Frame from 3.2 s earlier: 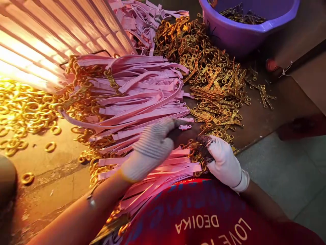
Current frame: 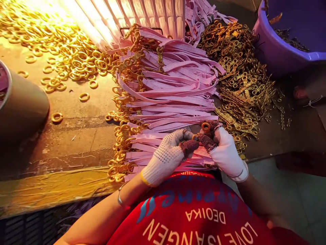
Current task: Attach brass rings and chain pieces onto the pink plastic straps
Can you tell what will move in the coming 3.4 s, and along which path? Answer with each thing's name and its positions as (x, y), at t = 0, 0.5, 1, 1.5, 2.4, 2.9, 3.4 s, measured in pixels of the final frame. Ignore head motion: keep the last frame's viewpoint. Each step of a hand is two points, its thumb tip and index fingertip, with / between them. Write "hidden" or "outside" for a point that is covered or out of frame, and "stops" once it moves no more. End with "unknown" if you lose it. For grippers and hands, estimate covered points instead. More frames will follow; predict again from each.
pink plastic strap: hidden hidden (170, 114) (162, 126) (163, 128) (161, 145) hidden
brass ring: (206, 127) (200, 140) (227, 131) hidden hidden hidden hidden
brass chain piece: (197, 137) (198, 143) (230, 134) (199, 141) (196, 152) (215, 150) hidden
handful of brass rings: (179, 154) (181, 157) hidden hidden hidden hidden (184, 149)
left hand: (200, 142)/(193, 145) (196, 136)/(190, 145) (215, 120)/(216, 118) (203, 139)/(196, 148) (189, 160)/(192, 163) unknown
right hand: (201, 139)/(199, 129) (204, 151)/(205, 151) (231, 139)/(224, 132) (206, 147)/(202, 138) (199, 162)/(198, 158) (214, 154)/(216, 150) (219, 107)/(215, 105)

